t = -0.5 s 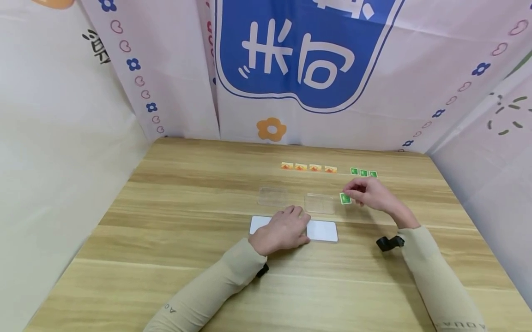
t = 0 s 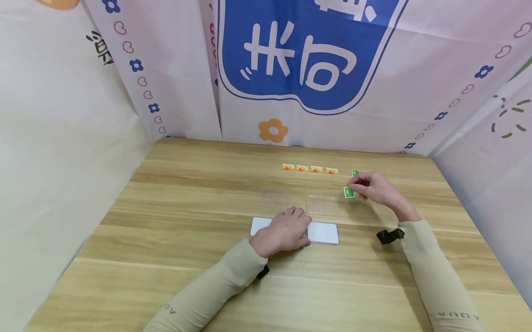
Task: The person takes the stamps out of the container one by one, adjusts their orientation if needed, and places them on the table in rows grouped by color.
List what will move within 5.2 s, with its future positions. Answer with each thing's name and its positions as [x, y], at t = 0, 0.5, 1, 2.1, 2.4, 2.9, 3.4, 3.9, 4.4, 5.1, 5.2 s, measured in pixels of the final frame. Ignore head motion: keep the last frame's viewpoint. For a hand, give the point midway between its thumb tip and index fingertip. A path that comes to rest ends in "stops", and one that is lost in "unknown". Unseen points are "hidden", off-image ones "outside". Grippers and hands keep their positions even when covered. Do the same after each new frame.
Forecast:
green postage stamp: [349, 192] [353, 184] [359, 180] [374, 173] [377, 173] [380, 173] [385, 174] stops
right hand: [341, 188] [345, 180] [351, 175] [367, 167] [369, 167] [372, 169] stops

